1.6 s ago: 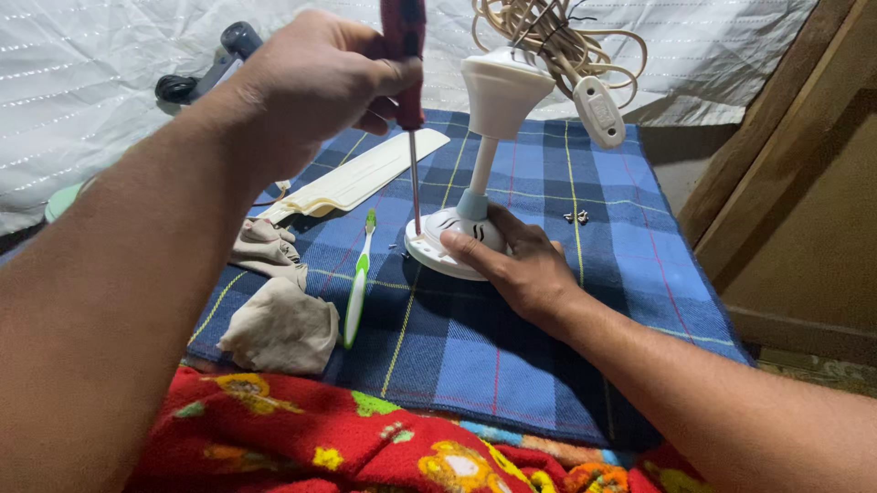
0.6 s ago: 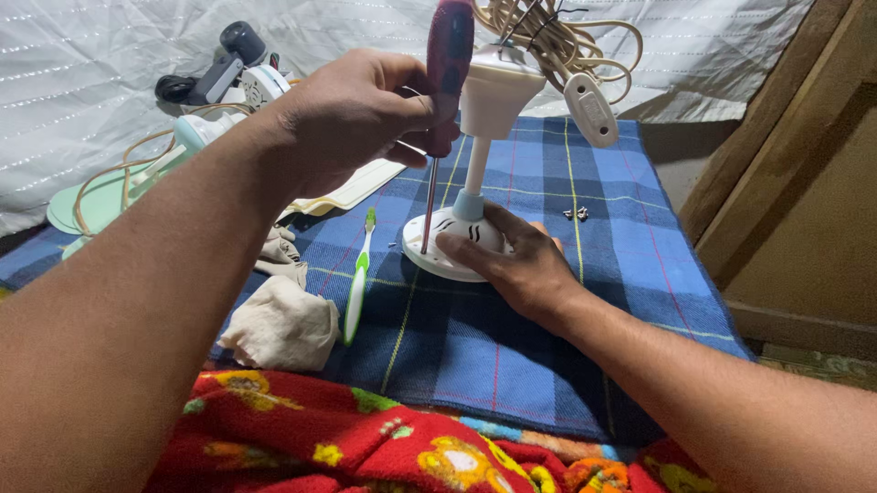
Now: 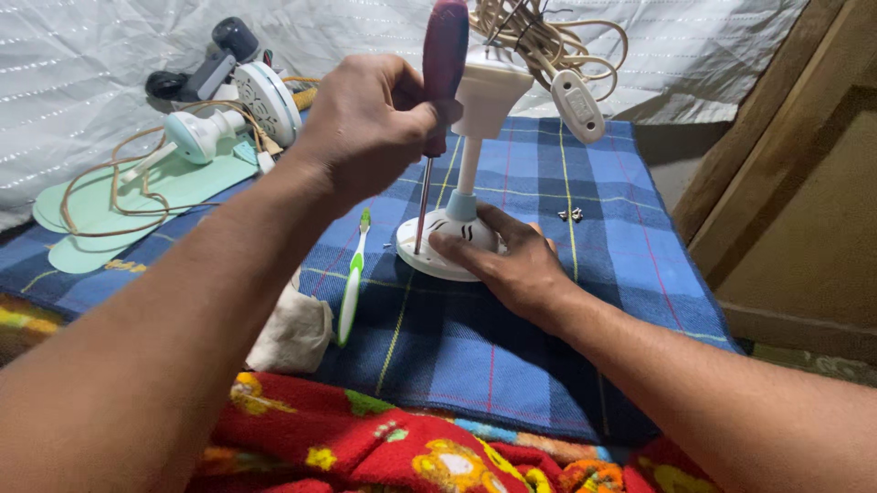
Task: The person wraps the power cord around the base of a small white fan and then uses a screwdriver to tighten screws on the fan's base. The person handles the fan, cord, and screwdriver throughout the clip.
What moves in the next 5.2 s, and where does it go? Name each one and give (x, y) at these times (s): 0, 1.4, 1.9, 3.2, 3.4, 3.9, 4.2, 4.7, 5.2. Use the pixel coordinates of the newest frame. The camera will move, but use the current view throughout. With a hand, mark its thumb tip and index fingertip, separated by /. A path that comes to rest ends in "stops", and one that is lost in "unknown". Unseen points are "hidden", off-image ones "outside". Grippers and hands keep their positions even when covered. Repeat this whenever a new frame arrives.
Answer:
red-handled screwdriver: (434, 134) (416, 125) (426, 118) (399, 132) (400, 135) (388, 137) (384, 133) (334, 206) (326, 265)
left hand: (447, 110)/(432, 116) (427, 127)/(428, 124) (431, 122)/(448, 135) (420, 164)/(421, 164) (417, 169)/(411, 176) (410, 171)/(412, 183) (417, 166)/(408, 167) (354, 227)/(335, 244) (334, 280)/(299, 272)
right hand: (440, 245)/(454, 221) (452, 199)/(446, 213) stops

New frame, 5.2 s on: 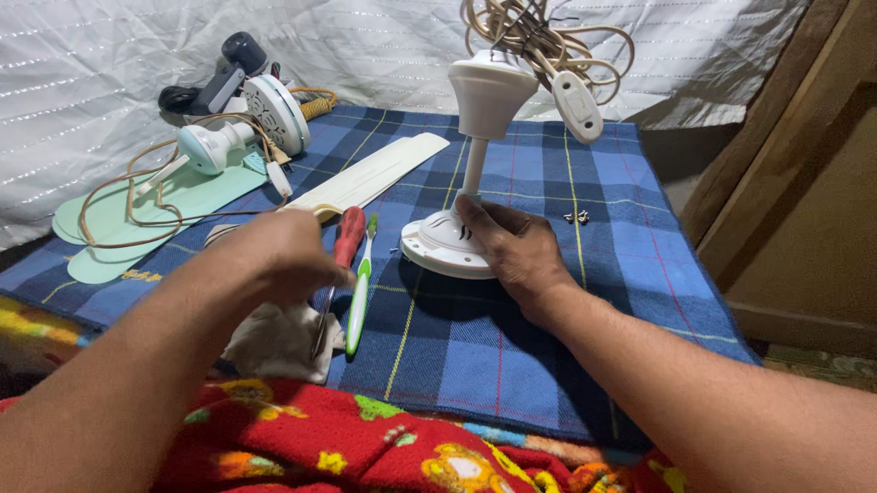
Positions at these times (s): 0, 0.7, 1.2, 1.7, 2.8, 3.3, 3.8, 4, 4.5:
red-handled screwdriver: (340, 266) (347, 262) (347, 262) (347, 262) (347, 262) (347, 262) (347, 262) (347, 262) (380, 142)
small white fan body with bundled cord: (476, 160) (475, 160) (472, 161) (476, 160) (501, 156) (513, 161) stops
small metal screw: (417, 248) hidden hidden (395, 232) hidden hidden (415, 257) stops
left hand: (345, 282)/(312, 274) (415, 247)/(412, 240) (416, 250)/(400, 246) (391, 229)/(380, 240) (452, 238)/(460, 246) (456, 230)/(454, 243) (365, 218)/(344, 228) (366, 239)/(332, 243) (370, 80)/(382, 100)
right hand: (460, 203)/(459, 216) (461, 204)/(459, 214) (461, 204)/(458, 213) (460, 204)/(460, 214) (486, 196)/(483, 210) (504, 215)/(493, 218) (498, 218)/(485, 225) stops

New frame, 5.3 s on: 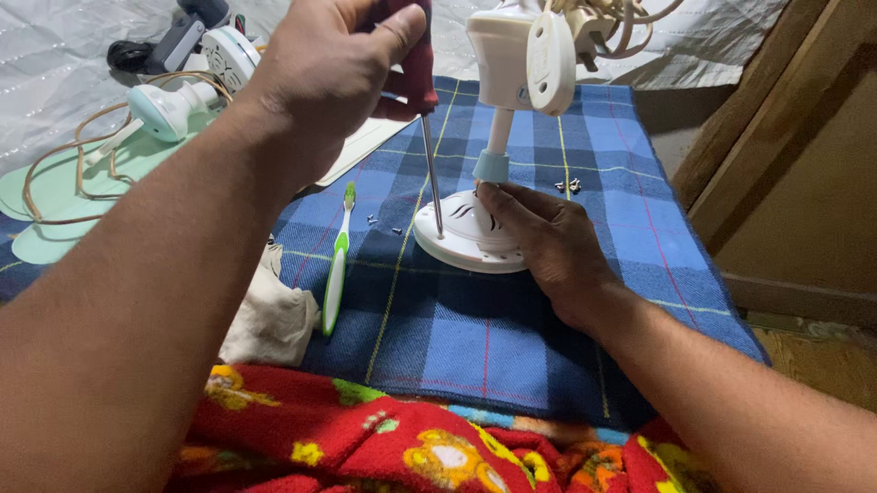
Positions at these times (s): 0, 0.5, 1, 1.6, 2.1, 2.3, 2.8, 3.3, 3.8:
red-handled screwdriver: (421, 93) (458, 82) (469, 79) (463, 65) (467, 57) (463, 62) (442, 81) (453, 81) (447, 70)
left hand: (418, 12)/(436, 42) (447, 75)/(469, 72) (449, 79)/(478, 88) (458, 83)/(472, 86) (457, 97)/(479, 112) (454, 104)/(469, 113) (460, 94)/(457, 102) (450, 101)/(449, 111) (447, 75)/(451, 108)

